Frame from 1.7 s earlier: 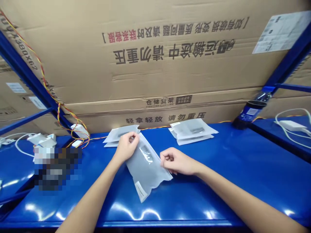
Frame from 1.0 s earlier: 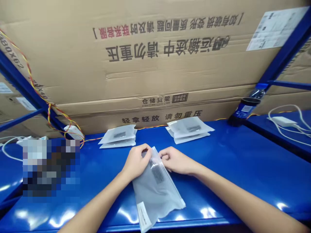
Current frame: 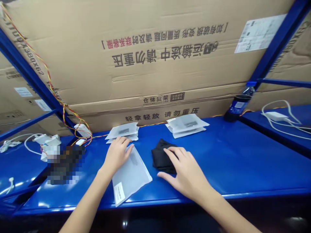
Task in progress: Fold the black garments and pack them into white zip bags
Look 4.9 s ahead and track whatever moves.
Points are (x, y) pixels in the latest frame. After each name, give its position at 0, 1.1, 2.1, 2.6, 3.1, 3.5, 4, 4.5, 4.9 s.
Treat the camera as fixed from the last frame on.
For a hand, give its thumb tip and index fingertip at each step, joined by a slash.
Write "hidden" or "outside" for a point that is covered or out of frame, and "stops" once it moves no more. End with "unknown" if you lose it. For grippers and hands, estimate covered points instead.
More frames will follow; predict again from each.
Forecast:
frosted white zip bag: (131, 175) (107, 170) stops
black garment: (164, 157) (178, 160) (176, 160) (183, 175) (177, 177) (175, 175) (178, 172) (178, 180) (176, 169)
left hand: (135, 145)/(134, 145) (162, 165)/(166, 155) (141, 171)/(147, 173) (165, 169)/(166, 165) (159, 140)/(156, 146) (162, 143)/(156, 144) (159, 161)/(161, 163) (147, 215)/(158, 205) (145, 157)/(145, 160)
right hand: (161, 166)/(163, 153) (190, 155)/(191, 148) (227, 158)/(223, 158) (209, 164)/(201, 155) (196, 137)/(192, 139) (188, 139)/(188, 137) (207, 156)/(201, 156) (238, 205)/(219, 196) (211, 158)/(206, 155)

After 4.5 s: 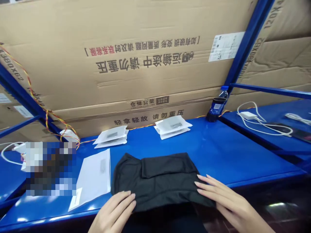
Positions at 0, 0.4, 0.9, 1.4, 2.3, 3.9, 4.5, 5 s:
frosted white zip bag: (93, 177) (93, 177) (93, 177) (93, 177) (93, 177) (118, 173) (154, 164) (137, 162)
black garment: (160, 181) (160, 170) (156, 170) (165, 168) (159, 172) hidden (145, 195) (142, 173)
left hand: (129, 218)/(139, 207) (131, 161)/(132, 164) (160, 183)/(160, 168) (164, 193)/(163, 172) (140, 196)/(143, 185) (112, 188)/(129, 178) (143, 184)/(154, 162) (130, 176)/(148, 159)
right hand: (212, 199)/(196, 193) (190, 158)/(188, 155) (183, 154)/(185, 157) (182, 142)/(183, 141) (171, 157)/(171, 153) unknown

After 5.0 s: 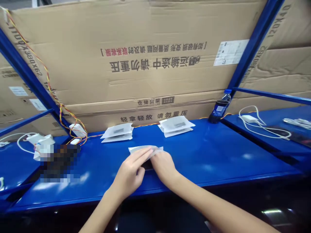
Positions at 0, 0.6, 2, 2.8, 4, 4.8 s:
frosted white zip bag: (146, 153) (148, 162) (146, 128) (149, 130) stops
frosted white zip bag: (118, 131) (118, 131) (118, 131) (128, 139) (136, 156) (132, 151)
left hand: (138, 166)/(156, 151) (131, 181)/(140, 175) (128, 169)/(130, 167) (134, 145)/(134, 151) (137, 133)/(137, 138) (133, 130)/(133, 134)
right hand: (154, 155)/(147, 154) (150, 180)/(148, 175) (155, 132)/(145, 126) (145, 135)/(146, 141) (141, 144)/(145, 147) (138, 145)/(140, 146)

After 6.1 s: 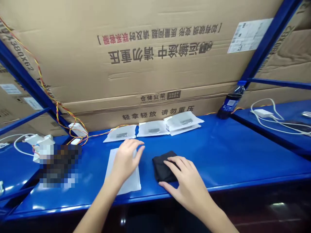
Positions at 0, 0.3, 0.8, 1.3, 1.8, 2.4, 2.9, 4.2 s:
black garment: (165, 166) (168, 167) (181, 169) (177, 167) (177, 161) (185, 170) (185, 193) (179, 171)
left hand: (143, 147)/(145, 147) (163, 170)/(163, 156) (160, 169)/(166, 165) (145, 164)/(152, 163) (148, 158)/(148, 160) (158, 174)/(163, 178) (162, 159)/(161, 162) (163, 186)/(161, 175)
right hand: (164, 177)/(164, 161) (169, 168)/(167, 162) (203, 156)/(205, 150) (205, 151)/(203, 144) (203, 143)/(204, 144) (226, 166)/(220, 166) (207, 156)/(201, 154) (213, 184)/(203, 168)

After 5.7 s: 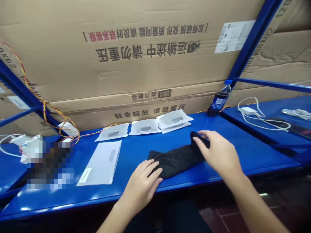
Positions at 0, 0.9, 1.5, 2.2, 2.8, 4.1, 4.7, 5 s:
frosted white zip bag: (102, 163) (102, 163) (101, 162) (140, 165) (142, 158) (144, 166) (143, 122) (142, 126)
black garment: (177, 159) (163, 161) (161, 171) (201, 174) hidden hidden hidden hidden
left hand: (159, 179)/(164, 170) (156, 187)/(161, 176) (108, 166)/(110, 166) (126, 176)/(143, 160) (138, 180)/(159, 157) (124, 188)/(128, 192) (132, 176)/(136, 174) (124, 160)/(127, 157)
right hand: (194, 139)/(195, 137) (168, 156)/(166, 150) (157, 191)/(155, 163) (183, 173)/(189, 153) (147, 162)/(140, 157) (170, 162)/(165, 161) (144, 127)/(139, 120) (141, 130)/(140, 127)

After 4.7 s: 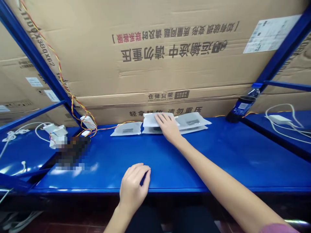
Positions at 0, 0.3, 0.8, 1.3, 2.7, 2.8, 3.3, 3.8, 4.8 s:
frosted white zip bag: (127, 129) (127, 129) (134, 139) (152, 165) (149, 163) (149, 162) (125, 164) (125, 159) (125, 159)
black garment: hidden hidden hidden hidden (162, 147) (166, 145) (168, 159) (177, 154) (178, 154)
left hand: (147, 171)/(151, 170) (139, 155)/(141, 153) (141, 148)/(143, 149) (153, 135)/(149, 141) (153, 135)/(153, 141) (151, 134)/(151, 139) (131, 136)/(131, 138) (157, 151)/(160, 151) (148, 157)/(149, 152)
right hand: (160, 125)/(154, 118) (156, 128)/(154, 125) (149, 139)/(153, 145) (153, 144)/(156, 145) (151, 147)/(157, 148) (160, 141)/(164, 142) (171, 160)/(176, 150) (187, 149)/(186, 149) (213, 148)/(213, 147)

